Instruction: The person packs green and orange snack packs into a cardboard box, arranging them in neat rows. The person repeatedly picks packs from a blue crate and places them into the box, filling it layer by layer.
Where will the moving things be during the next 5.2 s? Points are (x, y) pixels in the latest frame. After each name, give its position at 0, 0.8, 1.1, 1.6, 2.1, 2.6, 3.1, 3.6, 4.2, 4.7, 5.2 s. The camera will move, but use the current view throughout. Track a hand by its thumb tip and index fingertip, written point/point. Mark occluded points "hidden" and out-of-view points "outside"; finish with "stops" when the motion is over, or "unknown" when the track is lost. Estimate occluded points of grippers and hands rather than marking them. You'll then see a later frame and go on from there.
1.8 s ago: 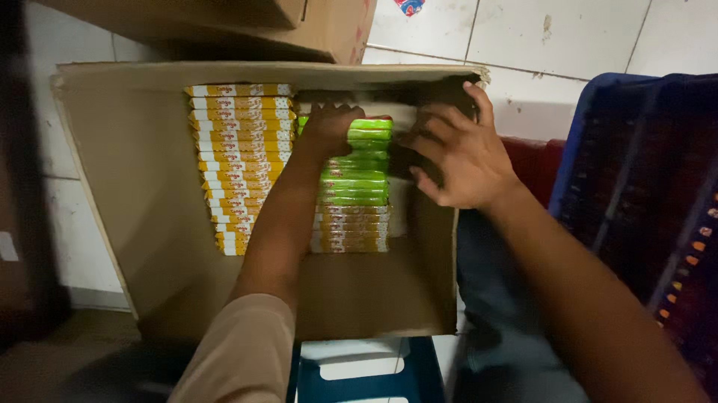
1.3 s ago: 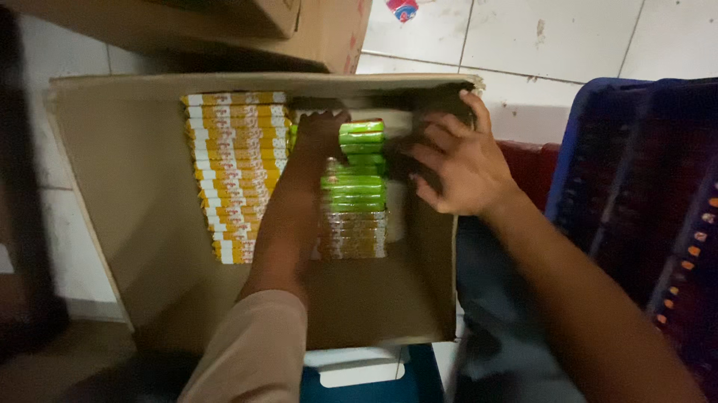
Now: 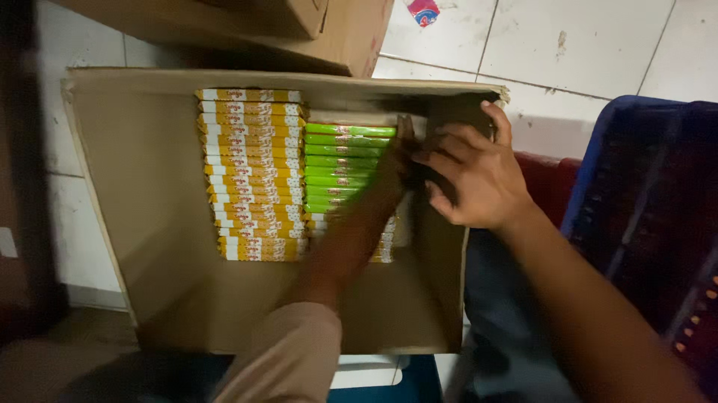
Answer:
left hand: (422, 143)/(417, 133) (416, 179)/(402, 156) (420, 170)/(406, 156) (410, 147)/(392, 126) (368, 144)/(342, 125) (394, 179)/(377, 163) (374, 281)/(389, 257) outside outside outside outside
right hand: (425, 188)/(421, 168) (427, 187)/(424, 167) (424, 189)/(420, 167) (431, 192)/(426, 169) (430, 193)/(432, 174) (441, 195)/(443, 173) (497, 254)/(463, 216) outside outside outside outside

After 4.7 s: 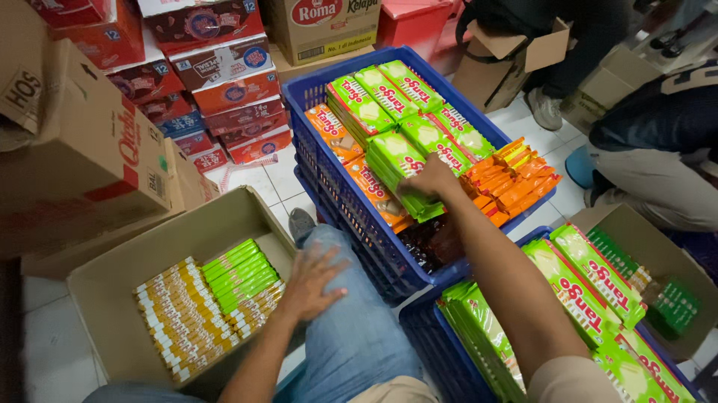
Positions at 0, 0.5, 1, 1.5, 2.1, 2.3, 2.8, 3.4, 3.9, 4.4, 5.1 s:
bunch of green Tango wafer packs: (403, 174) (402, 156) (301, 226) (222, 298) (162, 252) (158, 246) (172, 238) (200, 240) (214, 247) stops
left hand: (346, 292)/(348, 266) (320, 288)/(309, 266) (257, 300)/(216, 261) (196, 337)/(152, 308) (147, 281)/(98, 286) (160, 274)/(97, 279) (211, 279)/(186, 266) (238, 317)/(230, 304) (257, 308)/(247, 287) (251, 287)/(239, 271) (242, 280)/(225, 264)
right hand: (397, 190)/(426, 168) (418, 172)/(421, 175) (322, 229)/(322, 238) (238, 285)/(223, 283) (223, 254)/(194, 210) (205, 233)/(220, 202) (168, 243)/(192, 243) (229, 241)/(208, 227) (245, 250)/(219, 235) (244, 246)/(224, 237) (227, 260)/(208, 241)

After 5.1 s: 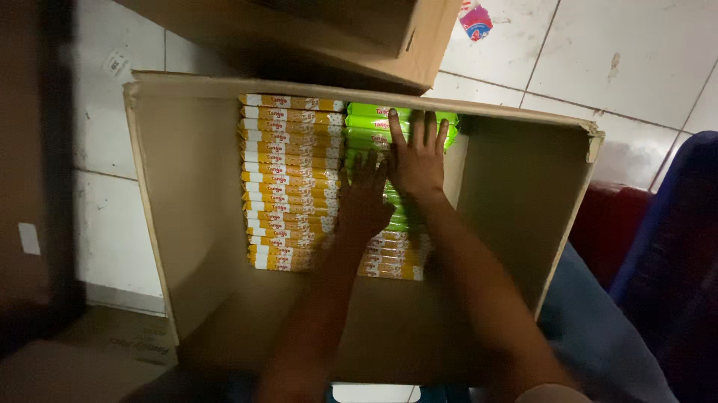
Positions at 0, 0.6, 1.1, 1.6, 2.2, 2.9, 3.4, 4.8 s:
left hand: (391, 213)/(386, 167) (392, 217)/(384, 179) (395, 193)/(390, 168) (388, 170)/(377, 130) (380, 172)/(376, 131) (369, 175)/(365, 135) (300, 236)/(266, 214) (412, 376)/(428, 360)
right hand: (391, 158)/(392, 116) (376, 171)/(371, 135) (388, 166)/(394, 128) (427, 165)/(452, 135) (446, 174)/(451, 163) (446, 202)/(445, 197) (435, 239)/(432, 232) (442, 282)/(431, 281)

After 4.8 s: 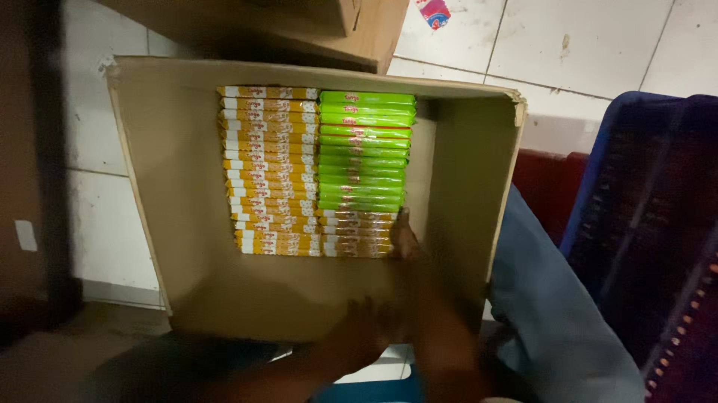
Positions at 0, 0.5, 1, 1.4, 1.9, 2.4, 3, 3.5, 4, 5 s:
bunch of green Tango wafer packs: hidden hidden hidden hidden outside outside outside outside outside (401, 207)
left hand: (383, 335)/(398, 320) (380, 335)/(390, 326) (377, 333)/(388, 321) (371, 335)/(393, 323) (424, 363)/(426, 362) outside outside outside outside (414, 229)/(382, 199)
right hand: (420, 261)/(411, 262) (403, 218)/(394, 211) (395, 196)/(388, 201) (392, 195)/(392, 186) (477, 309)/(469, 253) unknown

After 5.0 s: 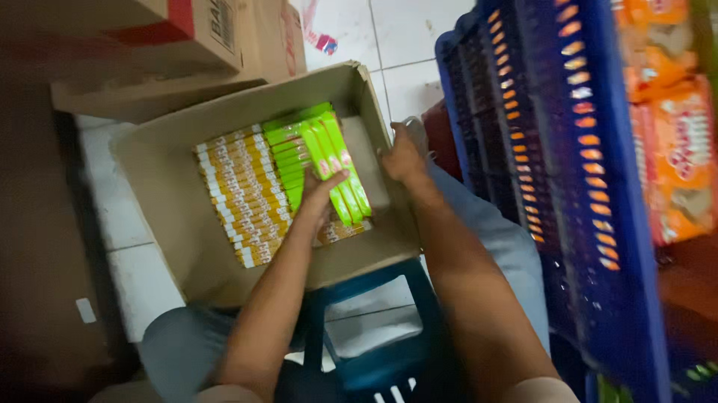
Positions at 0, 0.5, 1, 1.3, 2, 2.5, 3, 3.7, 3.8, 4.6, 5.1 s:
bunch of green Tango wafer packs: (335, 170) (373, 185) (376, 191) (375, 190) (376, 189) (376, 189) (378, 194) (379, 188) stops
left hand: (341, 177)/(319, 169) (379, 191)/(356, 185) (386, 205)/(362, 191) (380, 202)/(363, 187) (368, 202)/(360, 184) (365, 189)/(368, 168) (372, 188)/(374, 163) (374, 193)/(366, 158) (373, 199)/(350, 162) (365, 206)/(367, 185) (361, 215)/(364, 195)
right hand: (382, 148)/(392, 127) (388, 153)/(389, 138) (388, 153)/(390, 139) stops

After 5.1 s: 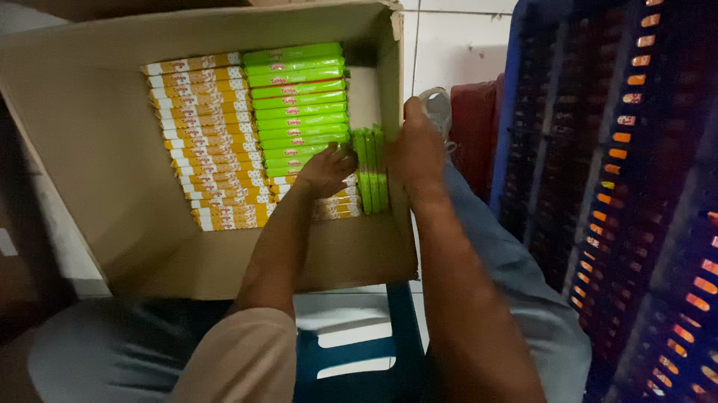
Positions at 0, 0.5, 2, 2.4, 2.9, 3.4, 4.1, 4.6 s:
left hand: (345, 192)/(354, 170) (361, 199)/(350, 170) (364, 214)/(369, 204) (490, 270)/(504, 252) outside outside outside unknown
right hand: (394, 148)/(403, 127) (391, 147)/(400, 129) (386, 142)/(402, 120) (511, 233)/(498, 211) outside outside unknown

